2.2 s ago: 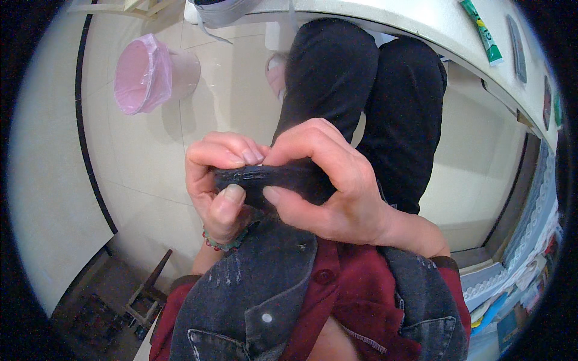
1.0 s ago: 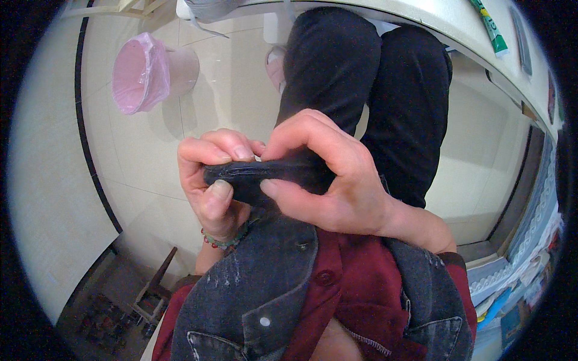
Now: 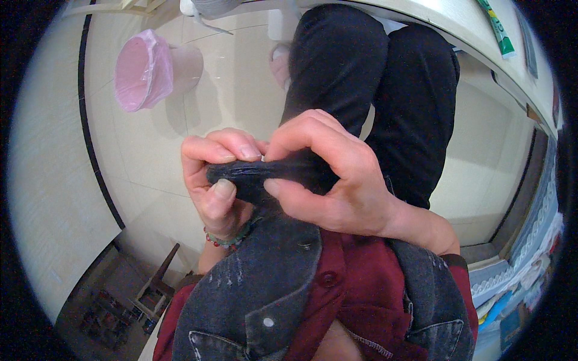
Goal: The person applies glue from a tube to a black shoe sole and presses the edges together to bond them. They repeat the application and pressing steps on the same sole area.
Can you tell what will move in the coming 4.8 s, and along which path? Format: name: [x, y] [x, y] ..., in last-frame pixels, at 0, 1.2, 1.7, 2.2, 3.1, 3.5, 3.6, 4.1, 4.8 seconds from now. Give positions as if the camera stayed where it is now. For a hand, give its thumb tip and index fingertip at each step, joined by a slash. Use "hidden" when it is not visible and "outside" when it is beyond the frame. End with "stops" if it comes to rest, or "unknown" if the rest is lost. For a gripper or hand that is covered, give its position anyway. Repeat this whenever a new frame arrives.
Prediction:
black shoe: [268, 177] [302, 203] [310, 204] [329, 226] [366, 220] [354, 165] [362, 159] [313, 122] [292, 131]
left hand: [226, 193]/[219, 157] [272, 225]/[260, 179] [284, 225]/[269, 178] [313, 240]/[315, 210] [346, 224]/[366, 198] [337, 169]/[349, 134] [341, 163]/[353, 129] [294, 133]/[297, 98] [282, 135]/[279, 106]
right hand: [281, 184]/[278, 156] [311, 202]/[320, 182] [320, 203]/[326, 183] [338, 230]/[360, 210] [369, 219]/[403, 201] [360, 171]/[388, 144] [364, 165]/[392, 140] [323, 133]/[338, 103] [314, 133]/[313, 109]

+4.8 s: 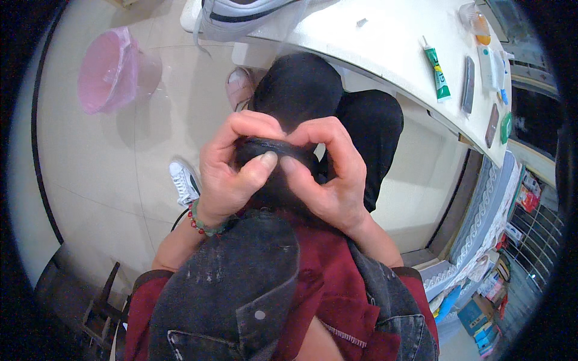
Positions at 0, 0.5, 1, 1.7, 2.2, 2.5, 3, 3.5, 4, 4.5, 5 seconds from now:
black shoe: [277, 156] [270, 160] [265, 160] [288, 171] [313, 192] [322, 204] [356, 221] [343, 215] [327, 207] [320, 187] [305, 175]
left hand: [270, 159]/[271, 137] [259, 163]/[261, 139] [251, 165]/[251, 139] [284, 177]/[289, 154] [305, 203]/[323, 175] [327, 217]/[346, 190] [361, 234]/[380, 210] [351, 229]/[374, 201] [330, 220]/[354, 190] [313, 210]/[320, 162] [286, 183]/[291, 150]
right hand: [291, 158]/[297, 142] [283, 164]/[287, 143] [273, 166]/[280, 145] [296, 177]/[310, 158] [323, 194]/[344, 173] [343, 209]/[363, 185] [373, 216]/[387, 198] [366, 220]/[375, 192] [342, 211]/[358, 187] [323, 194]/[339, 170] [308, 181]/[325, 157]

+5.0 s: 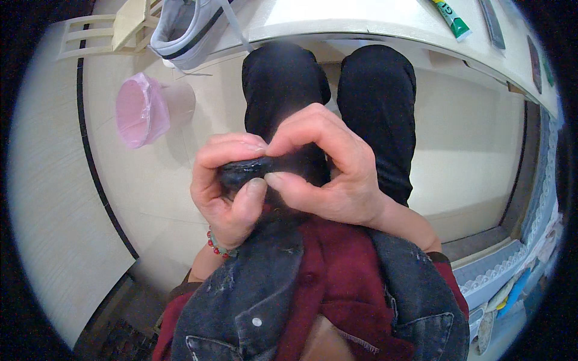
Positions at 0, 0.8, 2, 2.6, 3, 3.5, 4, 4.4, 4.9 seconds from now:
black shoe: [269, 172] [269, 178] [236, 173] [235, 171] [236, 170] [239, 170] [241, 170] stops
left hand: [259, 183]/[247, 151] [266, 183]/[250, 160] [212, 183]/[206, 158] [212, 182]/[205, 155] [215, 182]/[208, 153] [223, 180]/[219, 152] [218, 181]/[219, 151] [218, 177]/[221, 152] [214, 175]/[219, 151]
right hand: [278, 178]/[277, 150] [281, 184]/[280, 154] [246, 175]/[243, 153] [246, 171]/[241, 152] [247, 170]/[243, 151] [248, 171]/[243, 151] [250, 172]/[246, 150] [252, 171]/[250, 151] [258, 171]/[253, 148]

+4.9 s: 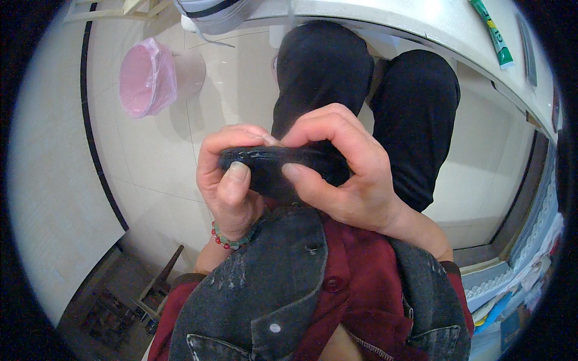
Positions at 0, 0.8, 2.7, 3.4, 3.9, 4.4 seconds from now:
black shoe: [281, 167] [277, 163] [250, 182] [256, 186] [255, 188] [257, 181]
left hand: [241, 170]/[249, 139] [233, 168]/[243, 136] [187, 188]/[207, 154] [196, 192]/[214, 156] [197, 194]/[214, 156] [197, 184]/[215, 150]
right hand: [293, 169]/[295, 143] [290, 166]/[293, 137] [269, 189]/[267, 159] [275, 190]/[276, 164] [274, 194]/[277, 168] [278, 187]/[280, 158]

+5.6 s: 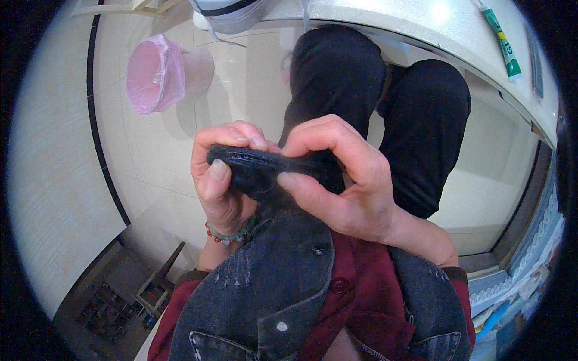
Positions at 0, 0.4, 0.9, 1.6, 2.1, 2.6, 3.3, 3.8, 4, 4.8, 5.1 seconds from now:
black shoe: [269, 171] [270, 174] [275, 195] [302, 247] [316, 265] [395, 214] [465, 37] [461, 37] [462, 37] [455, 26] [454, 23]
left hand: [213, 174]/[233, 138] [217, 175]/[234, 139] [224, 198]/[236, 157] [269, 256]/[273, 215] [295, 266]/[293, 234] [388, 203]/[404, 172] [464, 18]/[464, 5] [452, 12]/outside [449, 11]/outside [443, 5]/outside [442, 0]/outside
right hand: [288, 178]/[295, 157] [289, 180]/[294, 156] [295, 198]/[302, 176] [326, 237]/[333, 224] unknown

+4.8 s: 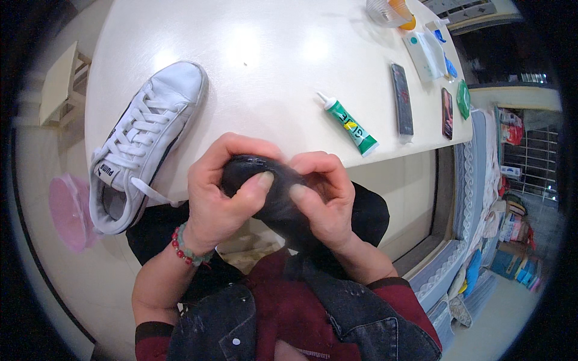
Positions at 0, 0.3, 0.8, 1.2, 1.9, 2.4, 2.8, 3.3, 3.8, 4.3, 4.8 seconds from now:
black shoe: [277, 191] [276, 190] [271, 189] [266, 187] [262, 186] [266, 188] [264, 186] [264, 185] [263, 185] [264, 185] [269, 199]
left hand: [264, 178]/[269, 153] [263, 176]/[268, 152] [256, 176]/[261, 150] [252, 175]/[254, 150] [249, 173]/[252, 150] [252, 174]/[258, 153] [251, 174]/[258, 150] [248, 170]/[253, 149] [248, 170]/[252, 147] [250, 172]/[253, 149] [253, 188]/[256, 164]
right hand: [289, 193]/[296, 169] [290, 193]/[297, 168] [285, 192]/[294, 171] [280, 193]/[289, 170] [279, 191]/[288, 169] [280, 194]/[290, 170] [281, 192]/[290, 171] [280, 189]/[289, 168] [281, 188]/[288, 168] [279, 191]/[290, 168] [284, 205]/[293, 180]

